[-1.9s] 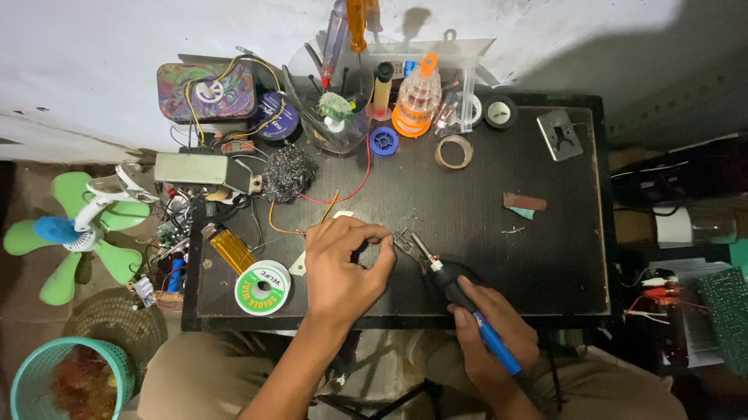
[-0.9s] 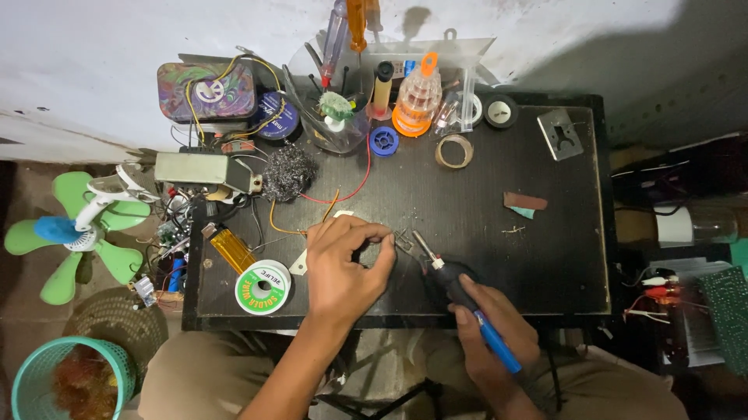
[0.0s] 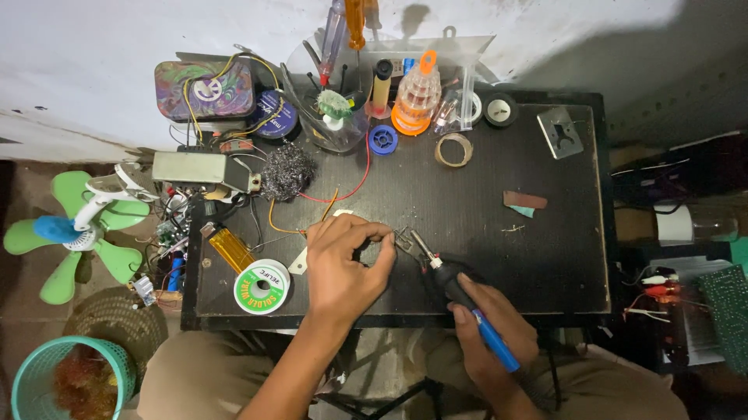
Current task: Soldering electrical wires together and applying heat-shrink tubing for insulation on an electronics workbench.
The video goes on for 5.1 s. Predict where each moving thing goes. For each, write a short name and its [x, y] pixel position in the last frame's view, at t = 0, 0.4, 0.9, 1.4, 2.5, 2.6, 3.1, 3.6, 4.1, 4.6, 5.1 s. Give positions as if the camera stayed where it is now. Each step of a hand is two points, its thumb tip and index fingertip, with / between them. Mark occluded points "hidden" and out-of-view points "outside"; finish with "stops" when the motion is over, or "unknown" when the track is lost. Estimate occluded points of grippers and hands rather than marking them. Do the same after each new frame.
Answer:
blue and black soldering iron: [460, 297] [461, 297] [461, 298] [460, 297] [479, 290] [480, 288] [479, 288] [486, 290] [483, 284] [490, 287] [521, 306]
thin grey wire: hidden hidden hidden hidden hidden hidden hidden [382, 207] [387, 229] [392, 248] [404, 249]
left hand: [389, 235]/[390, 235] [389, 236]/[390, 235] [389, 236]/[390, 235] [389, 234]/[390, 236] [365, 217]/[361, 200] [380, 230]/[380, 224] [400, 236]/[399, 229] [378, 220]/[382, 215] [381, 241]/[385, 233] [382, 263]/[387, 252] [391, 257]/[394, 238]
right hand: [458, 304]/[461, 280] [459, 302]/[462, 280] [458, 304]/[462, 280] [458, 303]/[460, 279] [478, 300]/[482, 267] [480, 297]/[484, 267] [478, 298]/[483, 269] [488, 302]/[492, 268] [486, 295]/[490, 262] [489, 296]/[500, 257] [526, 334]/[530, 274]

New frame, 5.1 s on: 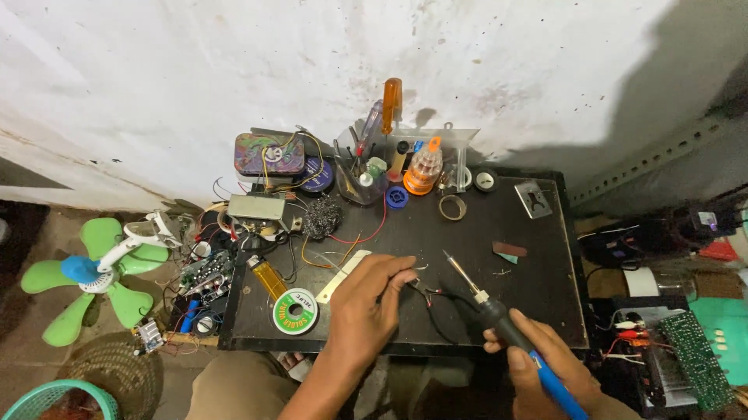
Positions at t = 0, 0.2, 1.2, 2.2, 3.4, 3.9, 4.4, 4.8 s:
blue and black soldering iron: [510, 331] [512, 322] [485, 321] [485, 328] stops
left hand: [411, 274]/[413, 260] [403, 265]/[410, 264] [408, 267]/[415, 265] [402, 266]/[415, 268] [403, 266]/[414, 268] [399, 265]/[414, 270] [401, 265]/[413, 267] [405, 267]/[414, 267]
right hand: [515, 352]/[515, 306] [511, 341]/[508, 310] [499, 359]/[495, 329] [503, 375]/[497, 327] stops

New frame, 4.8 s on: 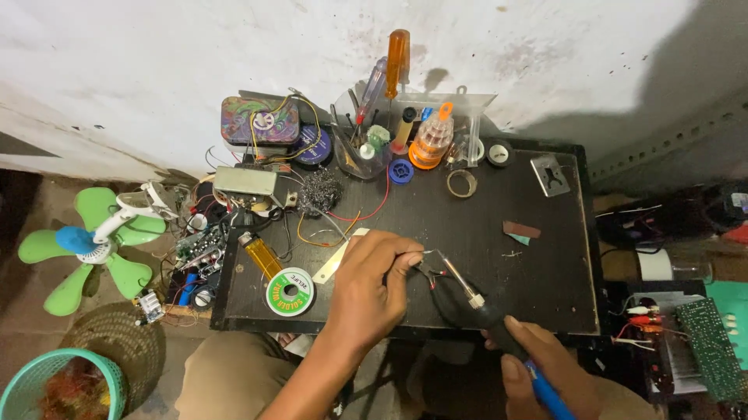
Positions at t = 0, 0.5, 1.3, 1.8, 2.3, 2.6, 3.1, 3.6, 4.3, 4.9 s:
blue and black soldering iron: [505, 336] [560, 306] [585, 215] [578, 219] [576, 225] [588, 234] stops
thin grey wire: [427, 252] [420, 241] [422, 244] [423, 247] [425, 249] [424, 248] [431, 266] [434, 287] [433, 318] [451, 345]
left hand: [409, 252]/[420, 252] [410, 249]/[416, 249] [415, 253]/[420, 256] [415, 253]/[421, 260] [417, 255]/[422, 256] [417, 255]/[423, 258] [422, 265]/[425, 271] [429, 287]/[435, 297] [415, 315]/[419, 327] [446, 353]/[450, 347]
right hand: [509, 361]/[509, 317] [542, 301]/[552, 274] [588, 221]/[566, 214] [585, 231]/[553, 207] [582, 230]/[546, 214] [581, 234]/[539, 217] [441, 276]/[435, 264] [448, 287]/[448, 298] [450, 332]/[446, 309] [463, 352]/[462, 357]

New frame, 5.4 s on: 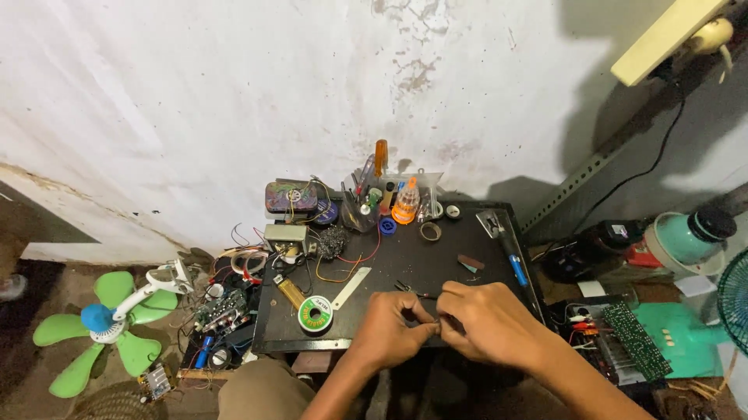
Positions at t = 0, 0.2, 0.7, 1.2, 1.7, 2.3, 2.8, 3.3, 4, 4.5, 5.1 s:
thin grey wire: [439, 323] [445, 319] [407, 266] [376, 308] [374, 308] [364, 297] [365, 297] [371, 284] [421, 307] [410, 293] [403, 282]
yellow flux syringe: [387, 198] [387, 198] [387, 198] [386, 198] hidden hidden hidden [395, 190] [415, 281] [398, 260] [379, 247]
black syringe cap: [390, 186] [390, 186] [390, 186] [389, 186] hidden hidden hidden [413, 170] [475, 226] hidden hidden
left hand: [434, 325]/[429, 331] [443, 325]/[450, 307] [413, 271]/[407, 271] [394, 259]/[390, 241] [391, 257]/[386, 236] [364, 243]/[369, 244] [365, 243]/[371, 246] [383, 250]/[386, 253] [425, 305]/[423, 311] [412, 281]/[419, 288] [402, 263]/[408, 252]
right hand: [445, 320]/[457, 322] [455, 312]/[461, 315] [414, 212]/[418, 203] [398, 189]/[390, 179] [393, 190]/[389, 180] [397, 193]/[390, 185] [390, 194]/[393, 185] [402, 179]/[408, 173] [470, 232]/[465, 223] [433, 275]/[435, 255] [407, 275]/[407, 268]

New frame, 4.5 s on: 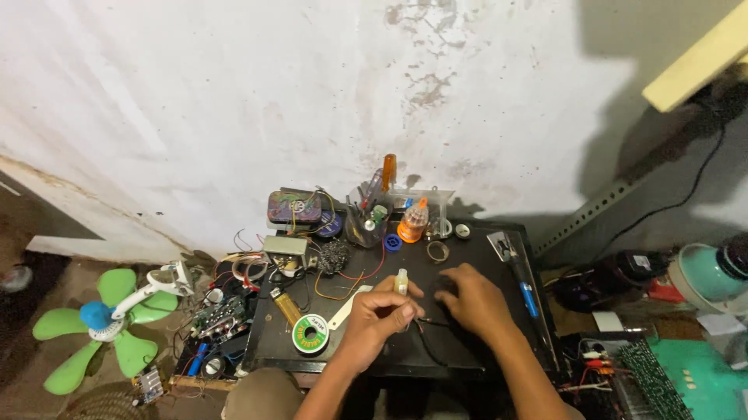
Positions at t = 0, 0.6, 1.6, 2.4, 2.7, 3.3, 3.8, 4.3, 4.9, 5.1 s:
thin grey wire: [411, 320] [405, 306] [444, 282] [442, 283] [442, 283] [451, 278] [443, 281] [442, 281] [439, 291] [436, 293]
yellow flux syringe: [401, 283] [380, 268] [407, 290] [408, 292] [408, 292] [407, 291] [407, 291] [408, 291] [412, 295] [412, 296]
left hand: [415, 307]/[422, 315] [405, 287]/[412, 275] [394, 305]/[425, 318] [389, 310]/[423, 318] [389, 313]/[423, 318] [390, 310]/[421, 321] [398, 301]/[420, 325] stops
right hand: [439, 297]/[442, 276] [410, 298]/[410, 290] [456, 283]/[447, 274] [454, 285]/[446, 274] [455, 284]/[447, 275] [464, 277]/[457, 271] [457, 277]/[448, 273] [456, 279]/[447, 274] [446, 289]/[441, 283] [443, 292]/[438, 289]

